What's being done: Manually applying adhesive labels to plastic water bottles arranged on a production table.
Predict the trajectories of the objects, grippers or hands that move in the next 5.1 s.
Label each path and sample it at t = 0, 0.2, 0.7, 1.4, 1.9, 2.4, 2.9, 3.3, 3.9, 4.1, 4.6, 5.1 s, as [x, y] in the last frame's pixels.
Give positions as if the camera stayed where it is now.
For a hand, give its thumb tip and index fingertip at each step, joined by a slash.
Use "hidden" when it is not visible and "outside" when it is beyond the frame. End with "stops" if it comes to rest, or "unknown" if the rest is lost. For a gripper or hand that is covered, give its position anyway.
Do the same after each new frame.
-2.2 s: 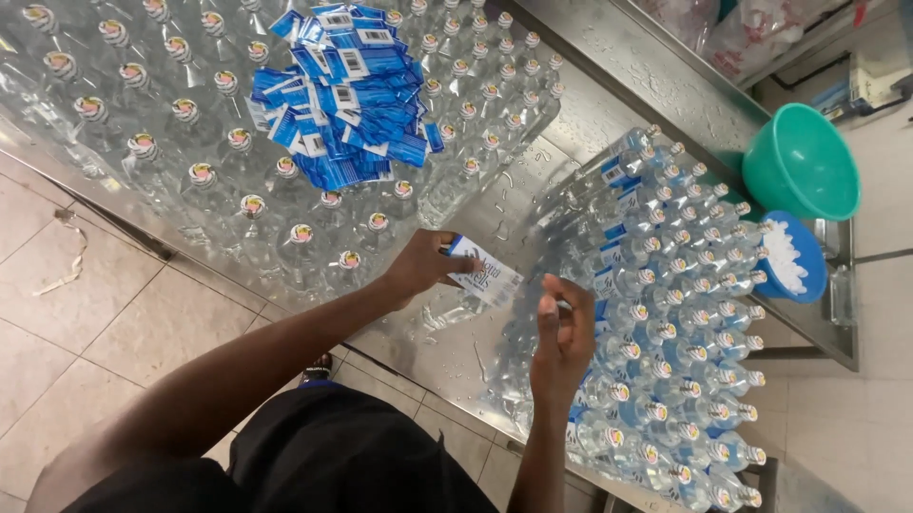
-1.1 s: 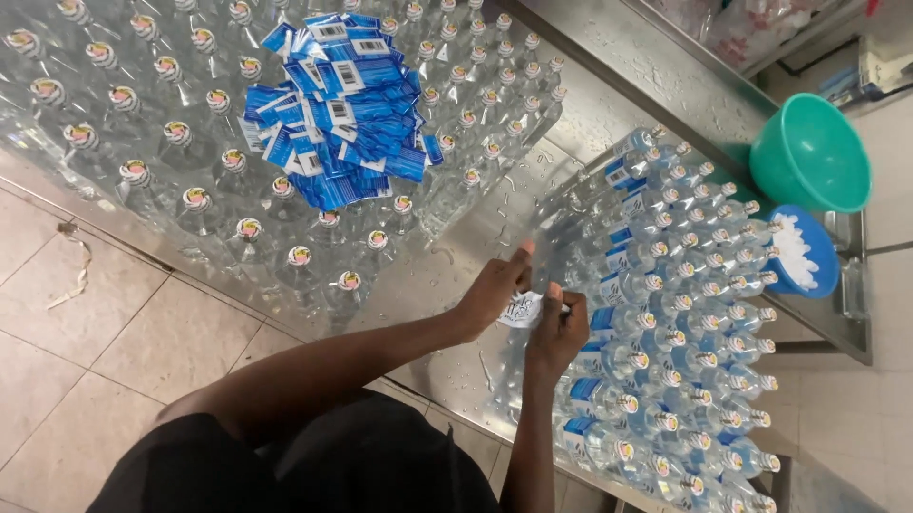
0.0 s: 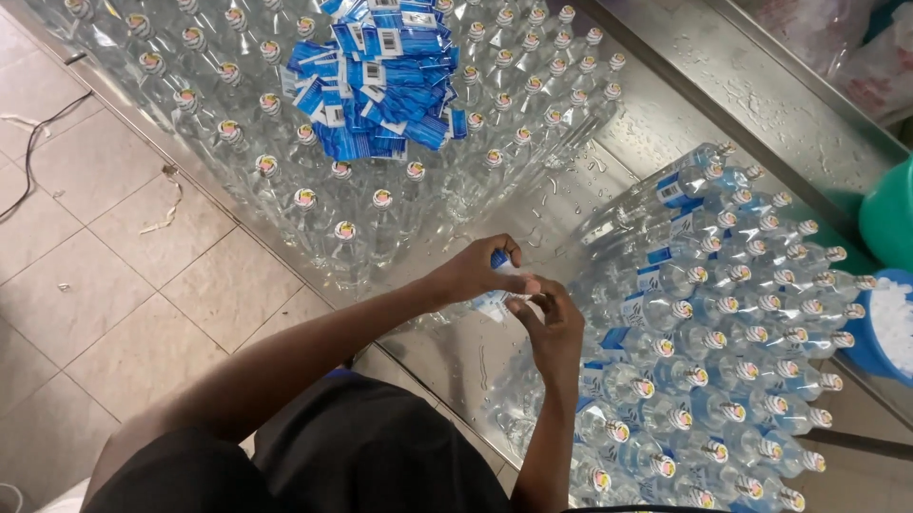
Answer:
blue and white sleeve label: [498, 289] [505, 276] [497, 267] [496, 280] [476, 288] [472, 284] [473, 290] [478, 290] [475, 293] stops
clear plastic water bottle: [451, 309] [451, 309] [451, 309] [451, 309] [451, 309] [463, 296] stops
left hand: [534, 288]/[520, 268] [513, 250]/[518, 249] [493, 251]/[501, 244] [483, 251]/[493, 235] [462, 267]/[480, 252] [441, 296]/[461, 267] [466, 308]/[460, 265] [465, 300]/[459, 267] [470, 315]/[459, 262] [462, 308]/[459, 269] [455, 306]/[454, 272] [465, 308]/[462, 268]
right hand: [511, 301]/[529, 283] [521, 295]/[531, 280] [525, 292]/[524, 273] [515, 295]/[502, 290] [480, 312]/[476, 312] [461, 311]/[516, 287] [466, 319]/[508, 300] [467, 315]/[508, 297] [468, 317]/[503, 296] [467, 314]/[512, 286] [464, 316]/[506, 284] [463, 317]/[502, 282]

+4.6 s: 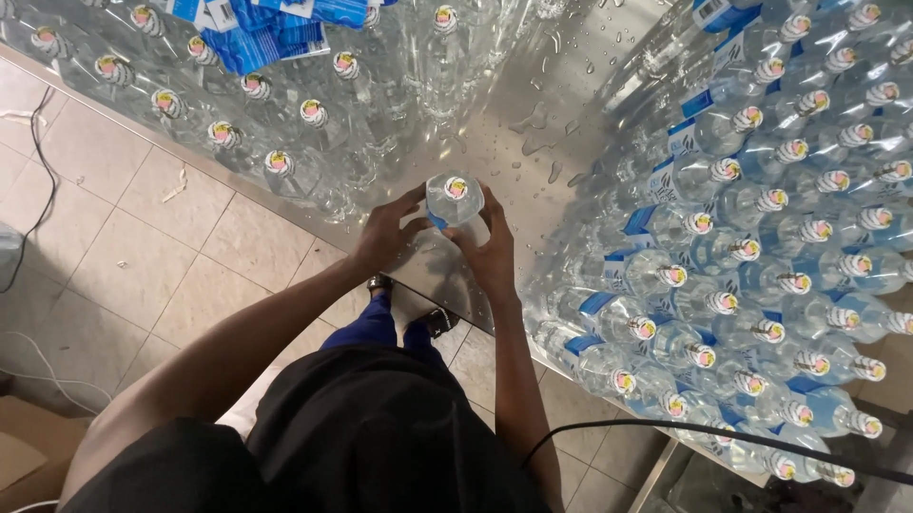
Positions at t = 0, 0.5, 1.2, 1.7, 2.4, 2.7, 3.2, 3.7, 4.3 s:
blue and white sleeve label: [451, 204] [448, 204] [445, 202] [446, 203] [447, 206] [448, 213] [449, 207] [445, 212] [506, 173]
clear plastic water bottle: [448, 209] [444, 210] [440, 208] [439, 208] [440, 213] [442, 218] [443, 214] [439, 219] [484, 191]
left hand: [434, 218]/[427, 179] [440, 219]/[431, 173] [437, 221]/[429, 175] [424, 208]/[432, 182] [420, 217]/[418, 189] [446, 238]/[429, 177] [445, 228]/[431, 178] [419, 206]/[430, 189] [448, 202]/[457, 182]
right hand: [440, 229]/[486, 181] [441, 230]/[482, 179] [439, 230]/[480, 181] [428, 234]/[472, 185] [446, 224]/[483, 186] [446, 230]/[486, 187] [466, 228]/[491, 200] [427, 248]/[496, 182] [468, 190]/[530, 168]

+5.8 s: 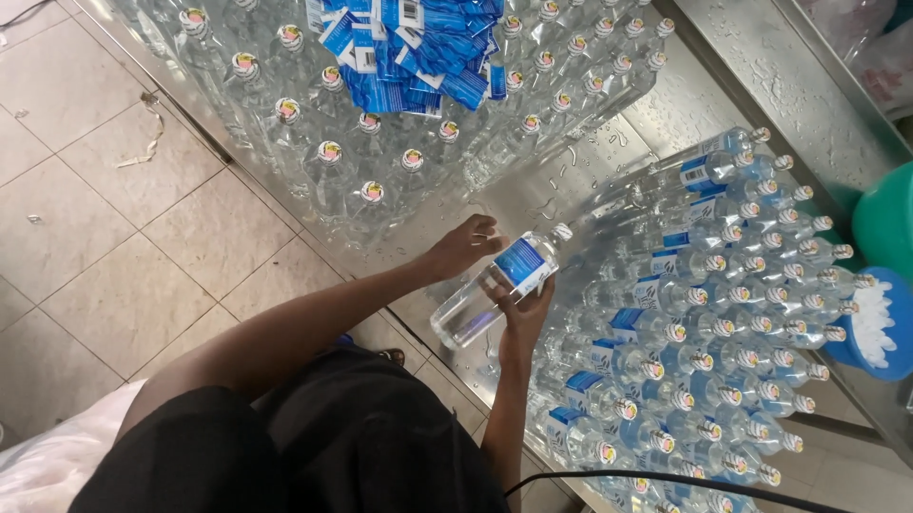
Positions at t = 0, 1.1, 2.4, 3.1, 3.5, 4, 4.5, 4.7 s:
blue and white sleeve label: [524, 265] [493, 252] [506, 254] [639, 199] [676, 185] [675, 194] stops
clear plastic water bottle: [499, 286] [488, 258] [496, 260] [629, 204] [662, 190] [665, 199] stops
blue and white sleeve label: hidden hidden hidden hidden hidden hidden [405, 12] [424, 22]
clear plastic water bottle: [495, 158] [495, 158] [495, 158] [495, 158] [495, 158] [494, 149] [485, 184] [476, 219]
left hand: [505, 244]/[497, 225] [483, 238]/[492, 227] [489, 246]/[490, 241] [427, 297]/[442, 282] [429, 313]/[433, 311] [391, 40]/[415, 6] [390, 23]/[391, 26] [404, 20]/[407, 18]
right hand: [497, 287]/[553, 264] [526, 271]/[532, 259] [521, 250]/[542, 237] [660, 188]/[678, 179] [706, 179]/[728, 174] [518, 116]/[536, 123] [523, 174]/[528, 176] [513, 211]/[520, 211]

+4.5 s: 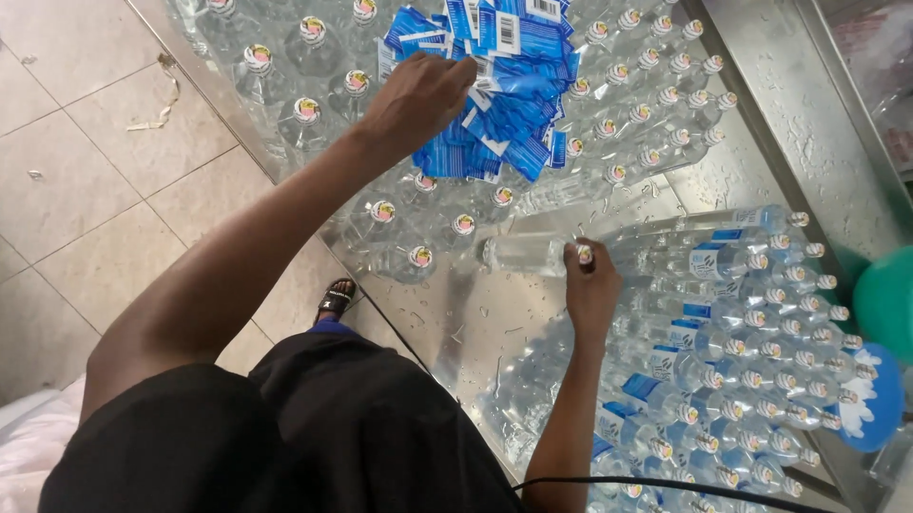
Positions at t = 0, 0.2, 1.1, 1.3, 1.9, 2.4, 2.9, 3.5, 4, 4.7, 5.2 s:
blue and white sleeve label: [482, 76] [503, 96] [610, 364] [607, 362] [598, 355] [583, 373] [573, 365] [580, 332] [561, 309] [560, 319] [560, 324]
clear plastic water bottle: [534, 255] [523, 296] [547, 399] [547, 399] [547, 399] [547, 399] [547, 399] [547, 399] [547, 399] [564, 382] [570, 399]
left hand: [464, 83]/[465, 87] [482, 90]/[487, 90] [620, 310]/[612, 334] [633, 342]/[602, 373] [594, 346]/[599, 326] [602, 350]/[592, 338] [597, 355]/[590, 353] [573, 295]/[573, 279] [569, 287]/[559, 274] [574, 290]/[570, 297] [567, 298]/[577, 292]
right hand: [570, 247]/[574, 245] [556, 284]/[561, 281] [593, 332]/[601, 349] [626, 339]/[608, 362] [637, 356]/[633, 354] [597, 364]/[618, 352] [607, 363]/[589, 365] [620, 338]/[591, 329] [581, 314]/[580, 301] [582, 340]/[592, 318] [581, 337]/[588, 315]

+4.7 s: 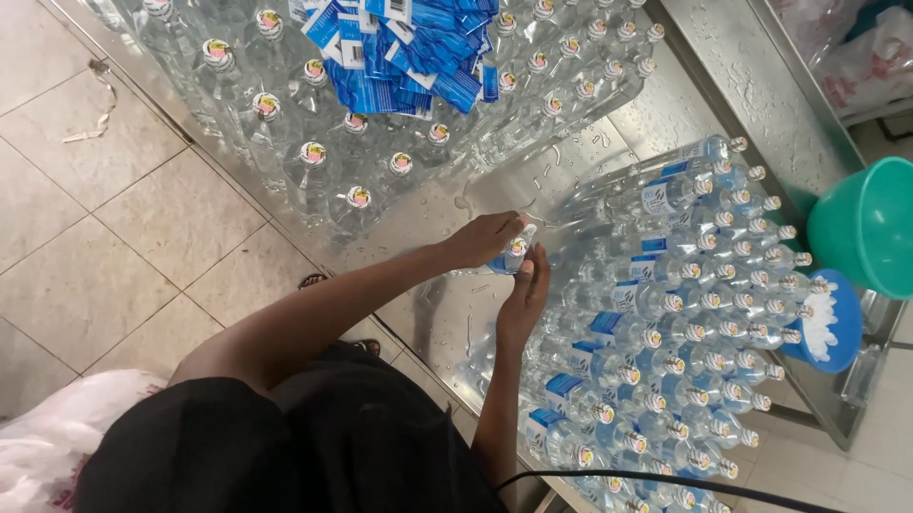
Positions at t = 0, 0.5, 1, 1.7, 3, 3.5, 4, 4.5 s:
clear plastic water bottle: [489, 261] [491, 269] [513, 271] stops
left hand: [522, 219]/[522, 232] [513, 224]/[524, 219] [508, 235]/[516, 226] [500, 241]/[508, 221] [501, 233]/[506, 223] [495, 233]/[502, 220] [490, 223]/[492, 221] [491, 231]/[503, 218]

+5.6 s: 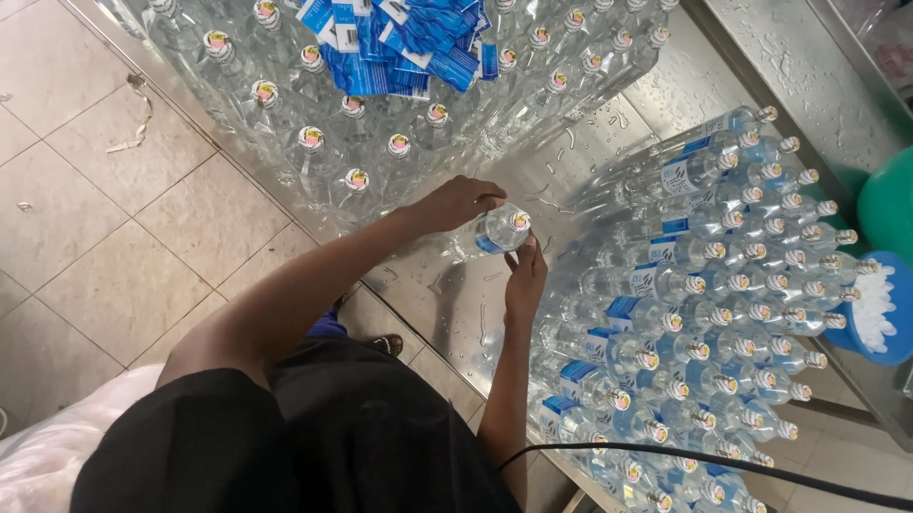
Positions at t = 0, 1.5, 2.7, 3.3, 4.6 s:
blue and white sleeve label: [498, 234] [492, 229] [650, 189] stops
clear plastic water bottle: [491, 237] [486, 232] [638, 193] stops
left hand: [502, 200]/[505, 200] [486, 207]/[489, 206] [392, 36]/[411, 17] outside [544, 177]/[548, 211]
right hand: [533, 239]/[528, 222] [502, 209]/[522, 212] [668, 155]/[702, 149] [530, 88]/[550, 91] [577, 215]/[574, 231]

